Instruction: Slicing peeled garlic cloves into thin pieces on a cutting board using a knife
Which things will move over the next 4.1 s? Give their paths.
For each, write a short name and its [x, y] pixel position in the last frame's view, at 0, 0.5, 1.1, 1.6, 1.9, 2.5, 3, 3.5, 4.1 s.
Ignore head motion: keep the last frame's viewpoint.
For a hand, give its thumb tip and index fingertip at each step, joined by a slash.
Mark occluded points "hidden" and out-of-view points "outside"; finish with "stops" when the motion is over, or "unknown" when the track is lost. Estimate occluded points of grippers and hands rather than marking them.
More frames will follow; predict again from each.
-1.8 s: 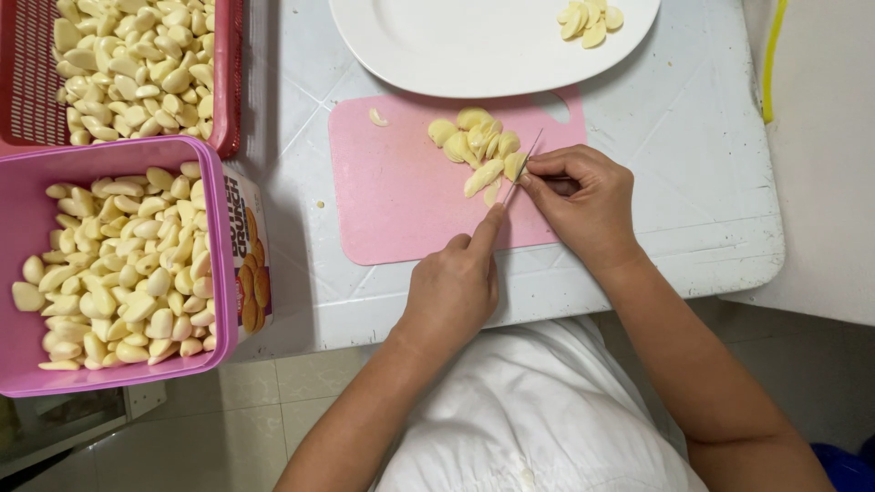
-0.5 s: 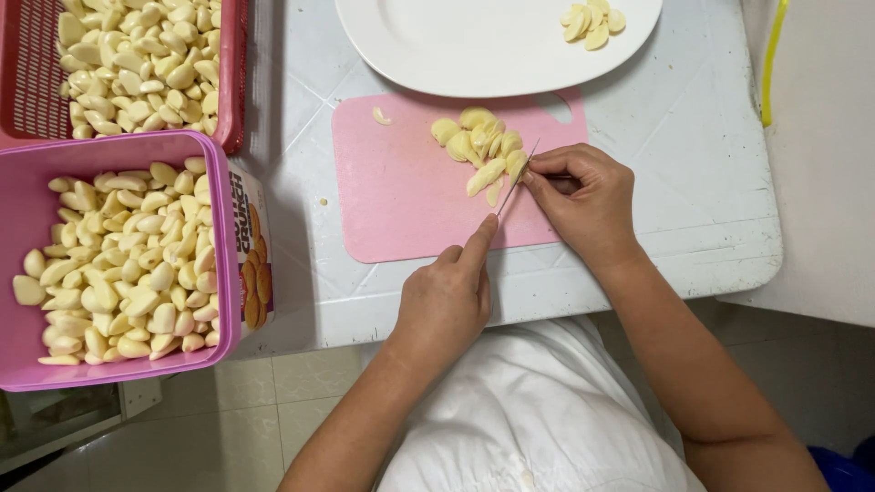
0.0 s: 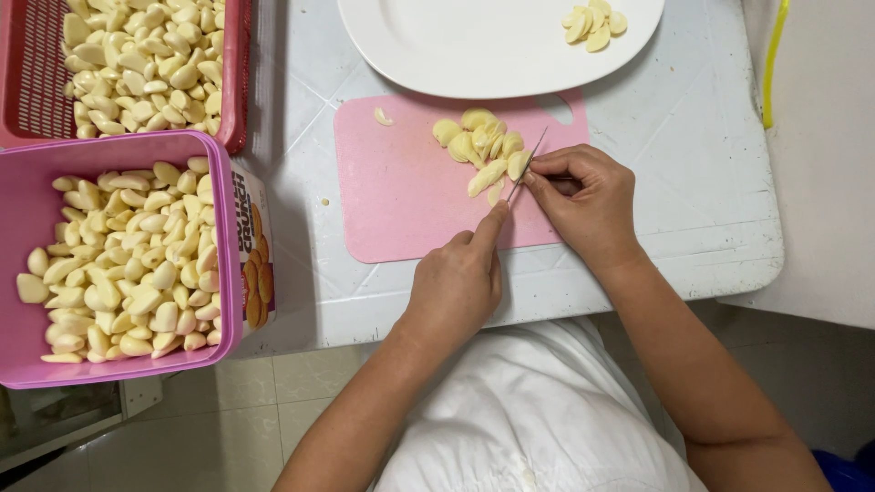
small knife with dark green handle: [513, 193] [505, 205] [501, 212] [503, 211] [514, 192] [491, 214] [500, 216] [507, 209] [519, 184]
left hand: [487, 250]/[501, 208] [479, 267]/[494, 218] [471, 272]/[490, 226] [477, 269]/[494, 222] [488, 251]/[503, 206] [465, 259]/[482, 220] [472, 280]/[490, 231] [479, 268]/[498, 222] [493, 243]/[508, 196]

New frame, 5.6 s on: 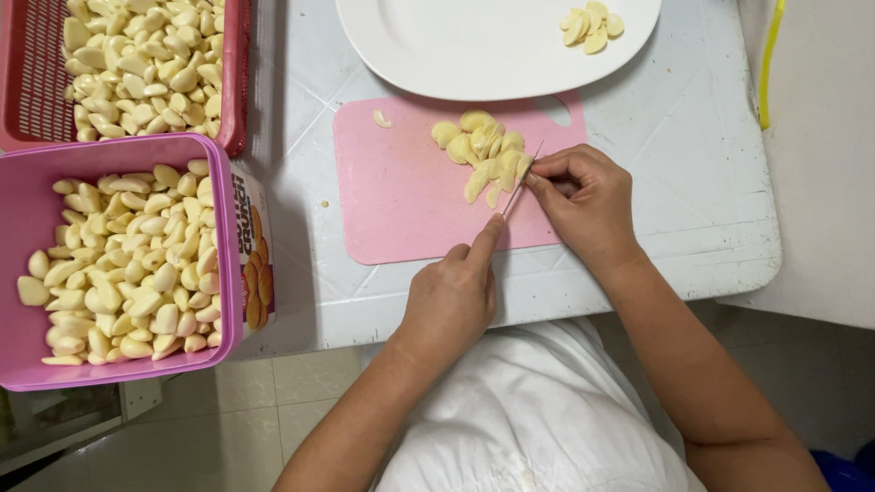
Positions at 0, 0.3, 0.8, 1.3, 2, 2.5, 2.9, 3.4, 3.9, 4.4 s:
small knife with dark green handle: [509, 206] [514, 198] [506, 205] [478, 209] [471, 222] [432, 199] [455, 163] [446, 162] [434, 160] [434, 163]
partly sliced garlic clove: [526, 169] [528, 166] [526, 172] [543, 163] hidden hidden hidden hidden hidden hidden
pile of thin garlic slices: [481, 152] [481, 152] [481, 152] [477, 151] [439, 161] stops
left hand: [479, 266]/[498, 220] [485, 258]/[502, 212] [476, 268]/[493, 217] [450, 248]/[470, 214] [445, 250]/[468, 218] [419, 244]/[430, 196] [417, 209]/[401, 195] [403, 234]/[401, 239] [392, 242]/[403, 212] [394, 239]/[408, 238]
right hand: [529, 177]/[535, 168] [528, 176]/[536, 168] [529, 177]/[532, 163] [535, 173]/[547, 152] [548, 36]/[547, 0] [235, 165]/[190, 142] [218, 335]/[77, 314] [138, 211]/[108, 201] [147, 291]/[128, 285] [76, 356]/[55, 358]

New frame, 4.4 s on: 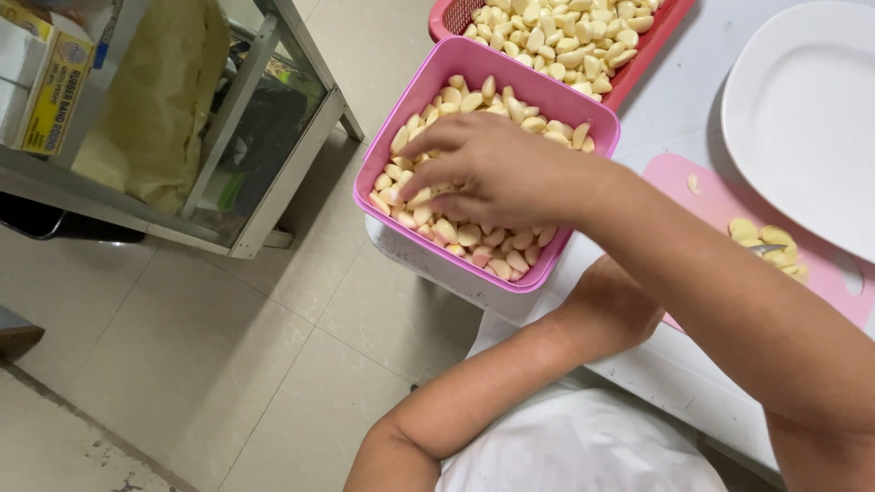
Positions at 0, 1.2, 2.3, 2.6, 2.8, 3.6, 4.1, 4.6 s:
small knife with dark green handle: [755, 250] hidden hidden [757, 250] [739, 254] [721, 279] [704, 303] [704, 303]
left hand: [648, 282]/[660, 289] [659, 293]/[649, 309] [636, 289]/[643, 296] [660, 287]/[654, 301] [650, 292]/[644, 298] [650, 325]/[674, 308] [461, 197]/[484, 165] [427, 142]/[439, 134]
right hand: [423, 211]/[402, 202] [485, 165]/[476, 140] [486, 185]/[452, 169] [466, 211]/[469, 193] [464, 212]/[459, 197] [476, 131]/[453, 108] [528, 130]/[475, 115] [525, 151]/[467, 138]

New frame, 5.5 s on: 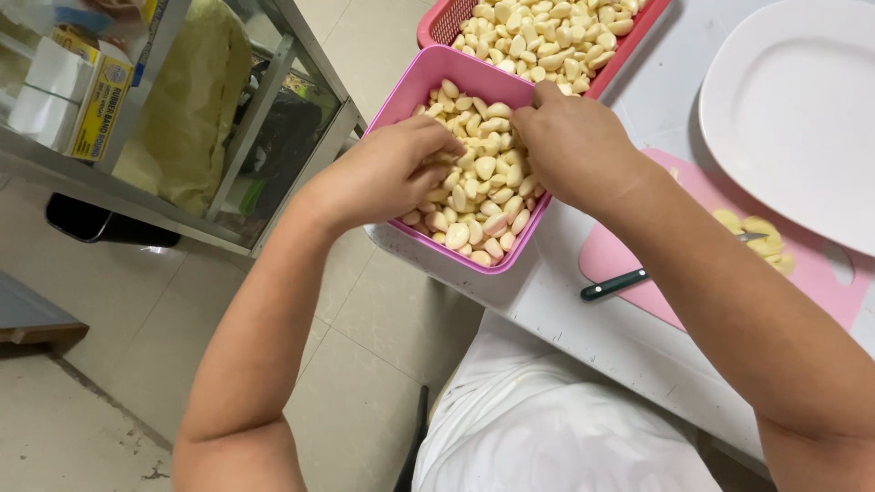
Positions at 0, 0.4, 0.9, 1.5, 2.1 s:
whole peeled garlic clove: hidden hidden hidden [456, 161] [457, 133]
left hand: [445, 168]/[459, 158] [401, 170]/[428, 162] [409, 156]/[437, 141] [429, 164]/[451, 146] [410, 151]/[428, 102]
right hand: [544, 142]/[538, 139] [531, 182]/[521, 140] [505, 149]/[489, 143] [494, 148]/[469, 149] [472, 130]/[462, 136]

